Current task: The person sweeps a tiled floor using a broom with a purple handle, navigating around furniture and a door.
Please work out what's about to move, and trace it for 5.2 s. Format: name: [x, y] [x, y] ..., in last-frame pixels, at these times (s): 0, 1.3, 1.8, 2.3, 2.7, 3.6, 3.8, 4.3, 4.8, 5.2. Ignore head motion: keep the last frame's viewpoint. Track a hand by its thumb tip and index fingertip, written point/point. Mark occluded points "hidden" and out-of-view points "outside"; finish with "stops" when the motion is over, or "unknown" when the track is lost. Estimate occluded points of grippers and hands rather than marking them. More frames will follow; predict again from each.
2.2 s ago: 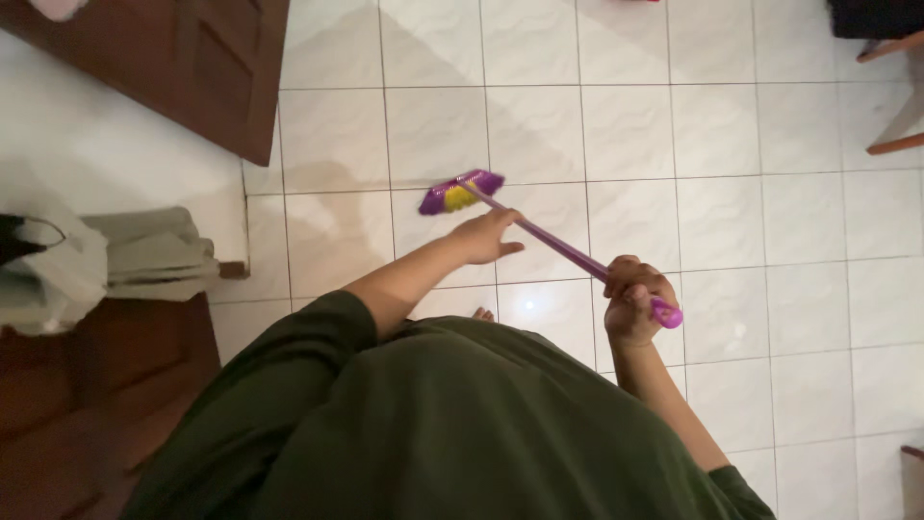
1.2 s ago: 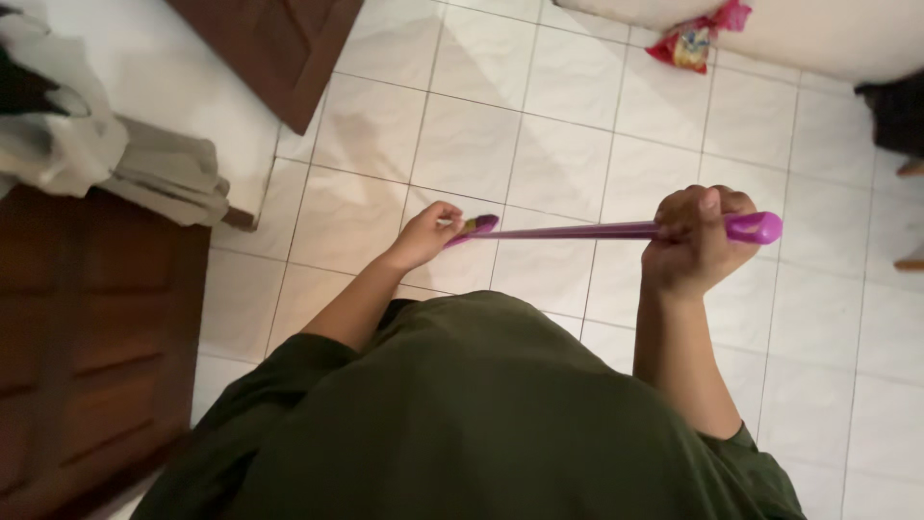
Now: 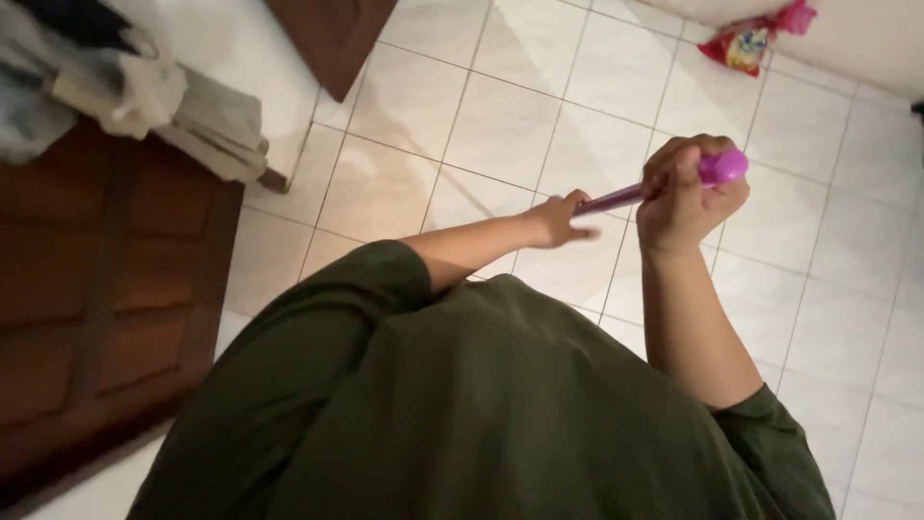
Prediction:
broom with purple handle: [606, 202] [652, 94] outside [571, 106] [453, 248] [372, 222] [444, 179] [528, 113] [502, 158] [487, 370]
left hand: [600, 233]/[591, 206] [647, 136]/[641, 125] [641, 88]/[627, 56] [557, 129]/[544, 122] [458, 250]/[446, 237] [382, 221]/[369, 206] [454, 181]/[444, 160] [513, 197]/[493, 173] [450, 271]/[440, 267] [418, 394]/[393, 376]
right hand: [692, 150]/[684, 158] [688, 83]/[699, 100] [737, 1]/[745, 10] outside [528, 190]/[533, 199] [438, 219]/[444, 226] [502, 164]/[503, 177] [587, 74]/[602, 96] [582, 151]/[583, 154] [645, 319]/[622, 314]

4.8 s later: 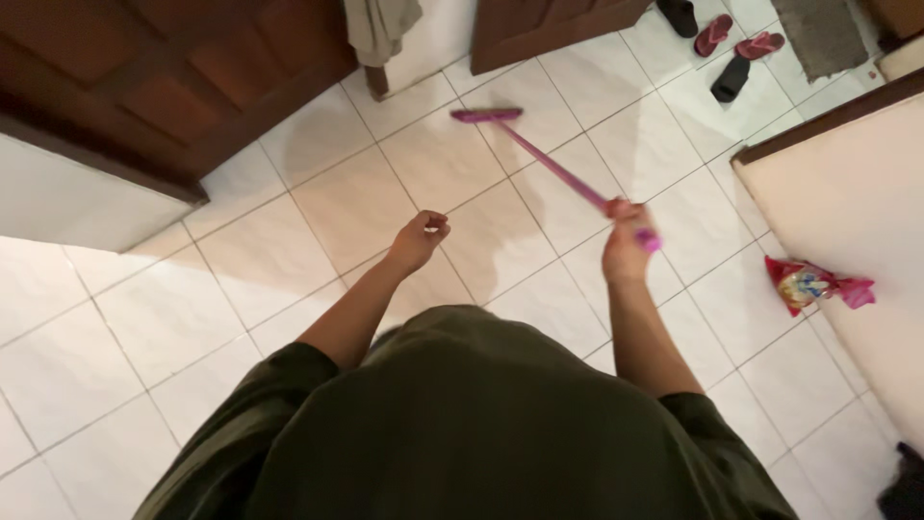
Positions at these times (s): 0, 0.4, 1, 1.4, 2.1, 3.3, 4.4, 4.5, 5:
broom with purple handle: [554, 168] [418, 273] [328, 406] [449, 422] [415, 451] outside outside outside outside
left hand: [447, 231]/[441, 224] [342, 297]/[335, 270] [365, 373]/[362, 357] [472, 425]/[476, 380] [430, 406]/[437, 385] outside outside outside [398, 492]/[392, 469]
right hand: [616, 208]/[615, 213] [569, 301]/[554, 302] [319, 509]/[329, 501] outside outside outside outside outside outside

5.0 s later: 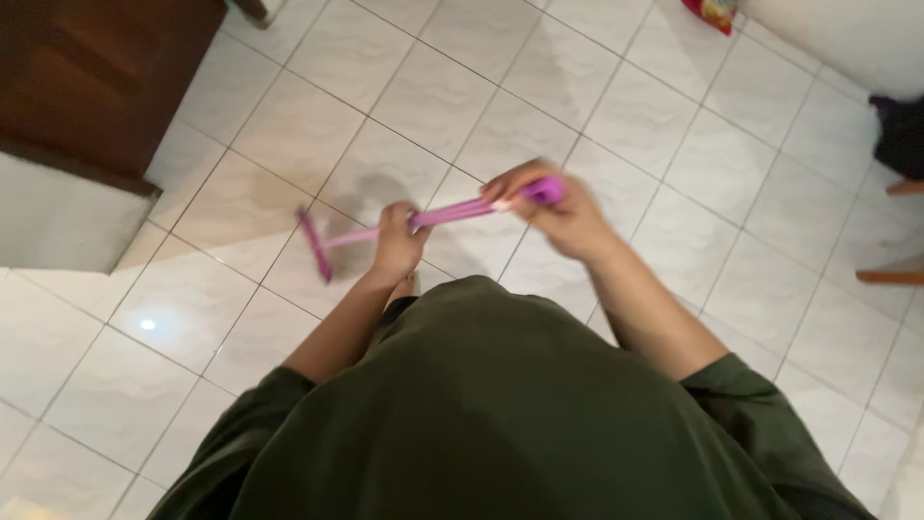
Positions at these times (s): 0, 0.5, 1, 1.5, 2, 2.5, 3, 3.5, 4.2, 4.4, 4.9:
broom with purple handle: [430, 218] [460, 212] [450, 177] [361, 168] [447, 103] [511, 184] [635, 152] [850, 351] [774, 246] [731, 258] [668, 171]
left hand: [429, 224]/[414, 208] [469, 214]/[467, 197] [465, 188]/[457, 176] [386, 193]/[383, 182] [474, 139]/[474, 118] [521, 198]/[520, 189] [563, 250]/[547, 219] [661, 282]/[659, 274] [648, 280]/[653, 229] [693, 265]/[683, 252] [640, 194]/[639, 175]
right hand: [509, 206]/[504, 201] [486, 218]/[507, 234] [501, 218]/[519, 220] [395, 116]/[395, 132] [384, 146]/[425, 144] [505, 195]/[546, 209] [659, 248]/[660, 258] outside [843, 241]/[833, 245] [845, 255]/[835, 256] [721, 221]/[730, 222]

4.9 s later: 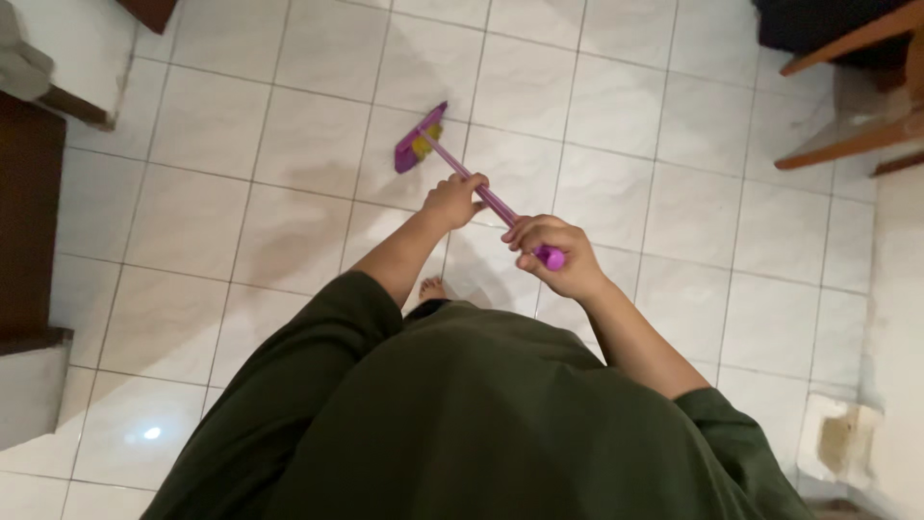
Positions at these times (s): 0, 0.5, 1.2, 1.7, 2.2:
broom with purple handle: [485, 195] [514, 190] [491, 349] [517, 271] [444, 439]
left hand: [489, 207]/[483, 187] [513, 203]/[494, 194] [469, 330]/[449, 337] [511, 249]/[495, 229] [447, 401]/[425, 399]
right hand: [512, 262]/[526, 256] [699, 94]/[678, 120] [567, 311]/[559, 313] [598, 411]/[613, 382] [483, 410]/[497, 409]

